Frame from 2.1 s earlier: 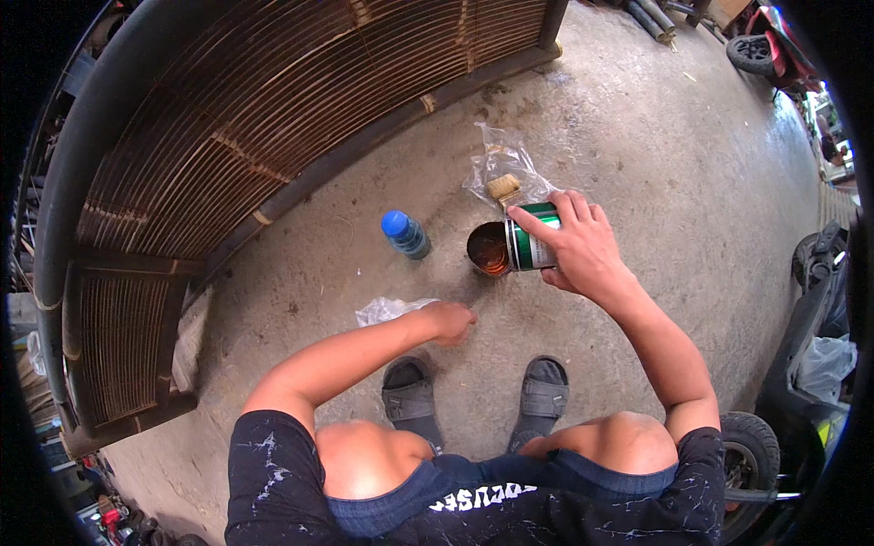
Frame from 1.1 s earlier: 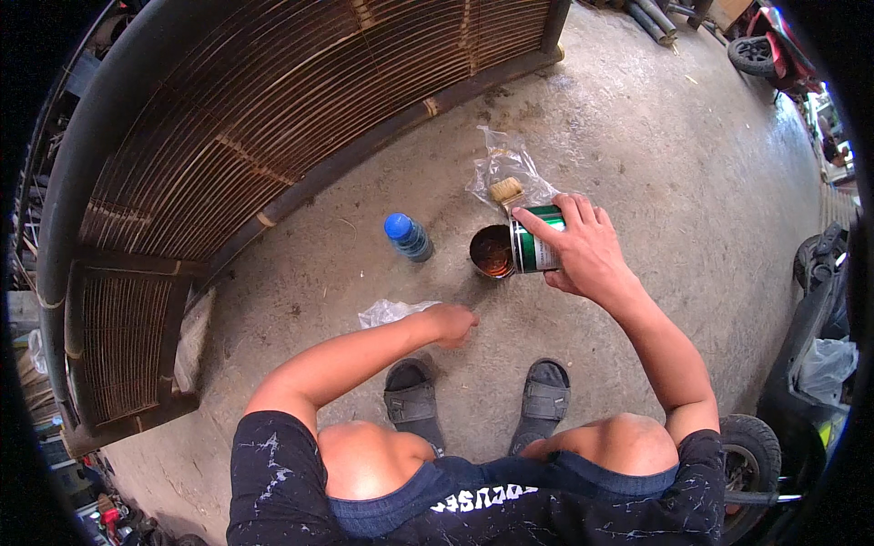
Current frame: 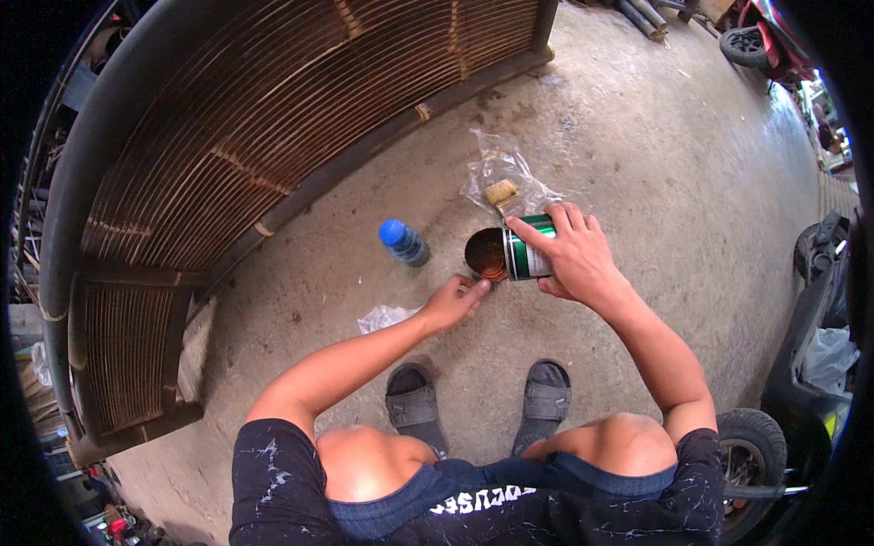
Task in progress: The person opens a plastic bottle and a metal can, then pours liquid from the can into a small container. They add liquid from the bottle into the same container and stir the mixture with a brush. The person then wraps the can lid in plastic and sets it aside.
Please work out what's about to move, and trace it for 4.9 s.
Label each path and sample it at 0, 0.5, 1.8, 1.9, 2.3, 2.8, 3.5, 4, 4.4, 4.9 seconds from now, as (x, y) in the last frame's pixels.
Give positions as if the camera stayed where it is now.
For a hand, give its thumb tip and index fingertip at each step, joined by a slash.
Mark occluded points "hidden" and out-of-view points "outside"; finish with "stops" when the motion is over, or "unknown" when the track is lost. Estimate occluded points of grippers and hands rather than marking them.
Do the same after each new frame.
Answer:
left hand: (487, 287)/(476, 290) (480, 267)/(487, 278) (486, 351)/(475, 343) (481, 354)/(472, 344) (479, 349)/(474, 336) (476, 351)/(473, 335) (474, 353)/(469, 338) stops
right hand: (551, 280)/(516, 221) (548, 276)/(513, 217) (549, 275)/(513, 217) (549, 276)/(513, 216) (552, 277)/(519, 216) (552, 277)/(520, 217) (552, 278)/(518, 217) (552, 278)/(518, 219) (551, 280)/(520, 219) (546, 286)/(535, 221)

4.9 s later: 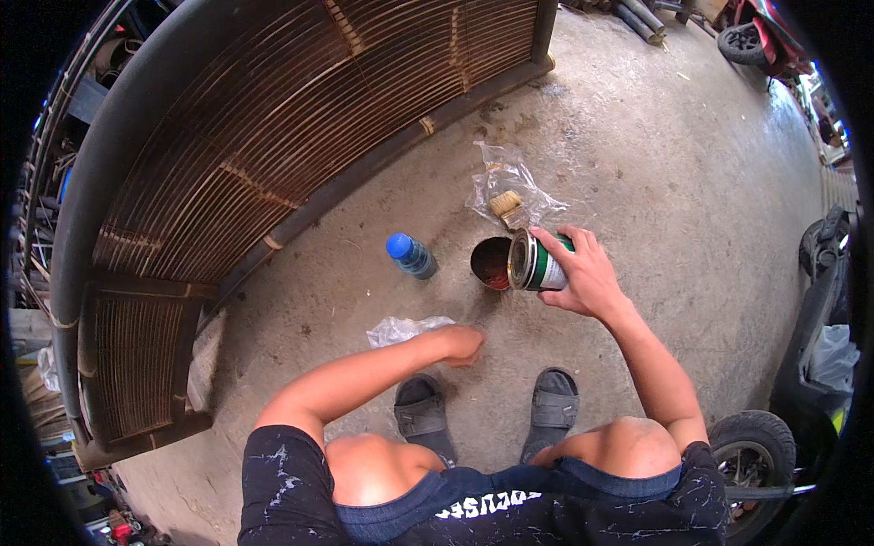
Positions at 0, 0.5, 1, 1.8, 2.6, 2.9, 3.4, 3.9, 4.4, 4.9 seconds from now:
green metal can: (542, 261) (542, 262) (530, 254) (535, 254) (586, 262) (602, 250) (610, 251) stops
clear blue plastic bottle: (412, 258) (412, 258) (412, 258) (412, 258) (412, 258) (412, 258) (412, 258) (421, 259) (442, 314) (483, 350)
blue bottle cap: (399, 246) (399, 246) (399, 246) (399, 246) (399, 246) (399, 246) (399, 246) (408, 245) (537, 313) (639, 362)
left hand: (480, 359)/(469, 348) (479, 359)/(473, 348) (478, 359)/(472, 349) (477, 357)/(472, 349) (473, 356)/(461, 346) (469, 350)/(454, 341) (364, 282)/(356, 282) (418, 280)/(389, 230) (435, 316)/(421, 273) (461, 363)/(475, 317)
right hand: (550, 295)/(537, 230) (552, 295)/(546, 231) (555, 283)/(516, 230) (556, 285)/(521, 230) (571, 272)/(607, 253) (585, 260)/(626, 248) (583, 299)/(614, 285) (518, 291)/(537, 260) (419, 311)/(438, 267) (468, 337)/(476, 303)

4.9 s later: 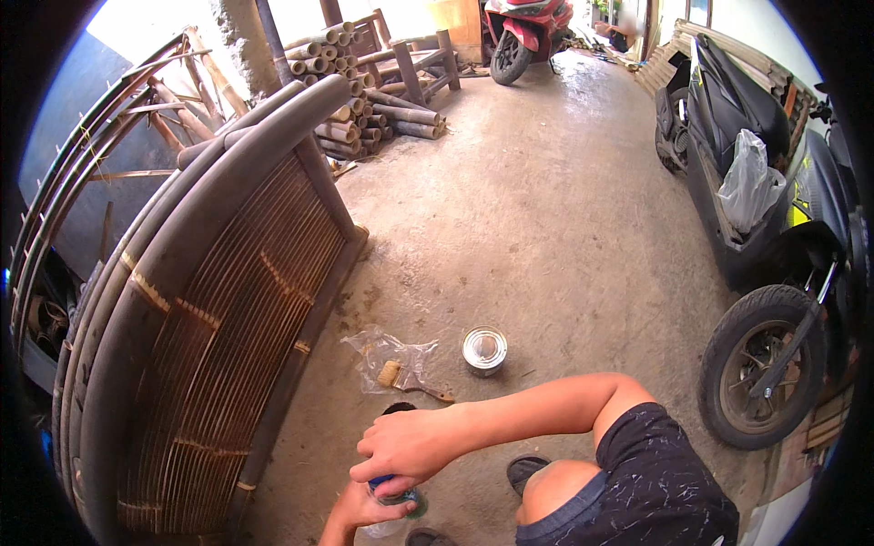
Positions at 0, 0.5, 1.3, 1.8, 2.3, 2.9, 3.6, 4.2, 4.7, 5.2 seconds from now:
clear blue plastic bottle: (393, 497) (375, 476) (379, 469) (348, 484) (376, 482) (377, 473) stops
blue bottle cap: (380, 483) (355, 449) (334, 458) (285, 456) (372, 387) (425, 401) (430, 406) stops
left hand: (412, 508)/(403, 472) (400, 478)/(367, 447) (419, 484)/(379, 441) (370, 513)/(381, 461) (403, 490)/(381, 456) (400, 481)/(375, 456) stops
right hand: (383, 493)/(375, 470) (356, 473)/(357, 440) (373, 471)/(376, 436) (365, 461)/(350, 463) (409, 385)/(389, 381) (440, 404)/(429, 400) (443, 412)/(432, 407) stops

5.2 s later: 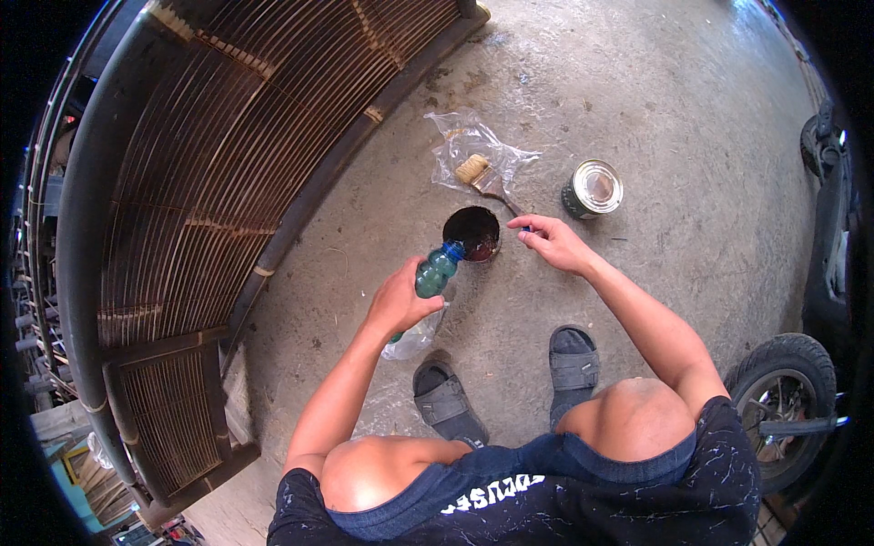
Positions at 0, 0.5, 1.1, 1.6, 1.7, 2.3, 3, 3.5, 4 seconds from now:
clear blue plastic bottle: (426, 283) (427, 284) (429, 283) (431, 281) (429, 282) (418, 265) (401, 256) stops
right hand: (521, 239)/(511, 228) (521, 239)/(511, 230) (520, 240)/(509, 230) (521, 240)/(510, 230) (521, 240)/(510, 230) (518, 239)/(513, 218) (509, 236)/(511, 218) (511, 237)/(508, 217) (495, 274)/(499, 225)

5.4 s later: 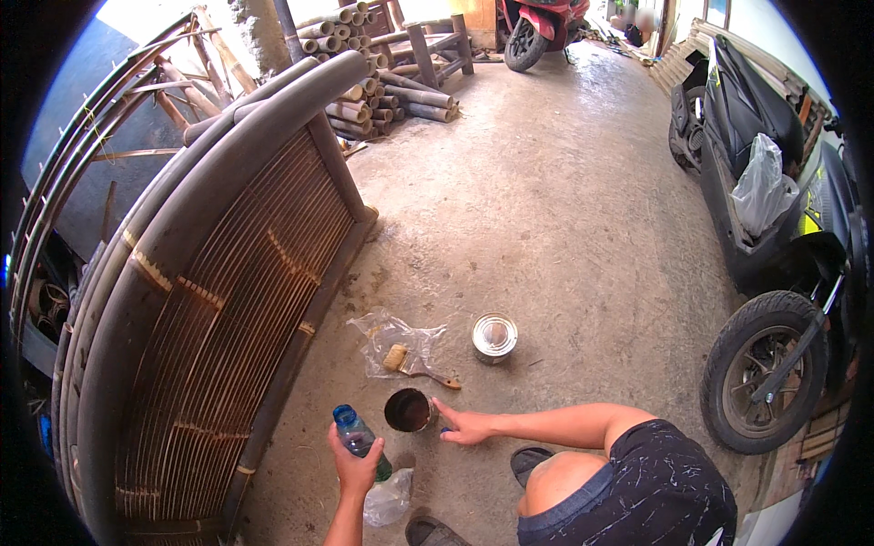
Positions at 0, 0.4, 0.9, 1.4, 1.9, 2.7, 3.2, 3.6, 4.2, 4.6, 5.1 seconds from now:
clear blue plastic bottle: (361, 441) (363, 442) (366, 439) (367, 433) (368, 436) (381, 442) (380, 455) stops
blue bottle cap: hidden (445, 432) (452, 428) (461, 423) stops
left hand: (380, 442)/(338, 421) (384, 443)/(341, 422) (388, 439)/(343, 420) (391, 436)/(345, 417) (392, 436)/(346, 416) (401, 452)/(364, 429) (399, 464)/(375, 437) stops
right hand: (443, 438)/(436, 395) (442, 439)/(438, 397) (449, 436)/(449, 391) (457, 433)/(457, 390) (463, 429)/(458, 396) (460, 433)/(456, 402) stops

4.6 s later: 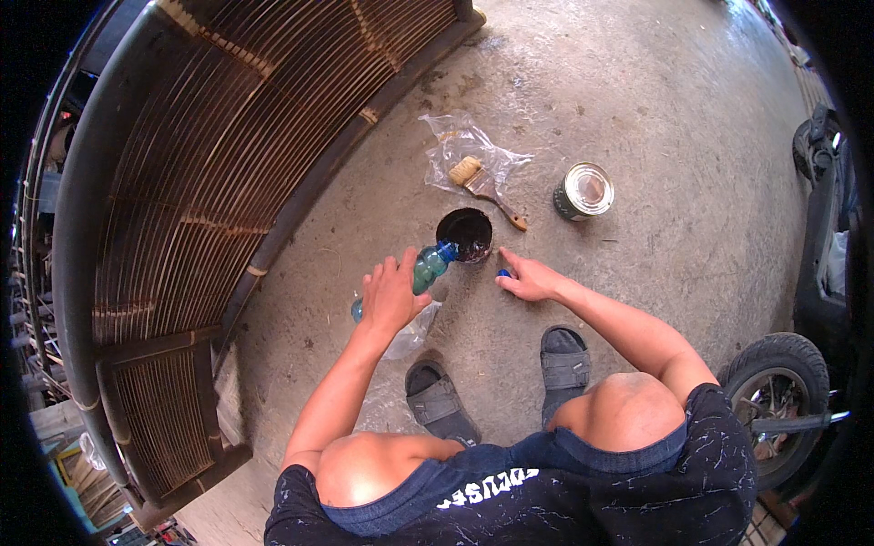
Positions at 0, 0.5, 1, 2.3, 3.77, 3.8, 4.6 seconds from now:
clear blue plastic bottle: (411, 278) (410, 278) (416, 274) (413, 265) (427, 304) (430, 305) (438, 277)
blue bottle cap: (504, 273) (502, 274) (504, 273) (509, 221) (458, 274) (464, 280) (474, 256)
left hand: (424, 298)/(411, 255) (425, 297)/(410, 253) (428, 294)/(411, 251) (436, 279)/(402, 243) (435, 333)/(451, 279) (437, 333)/(452, 278) (445, 305)/(442, 246)
right hand: (499, 282)/(504, 248) (498, 282)/(503, 249) (501, 281)/(503, 246) (507, 237)/(508, 212) (478, 301)/(457, 275) (478, 302)/(461, 273) (463, 279)/(469, 242)

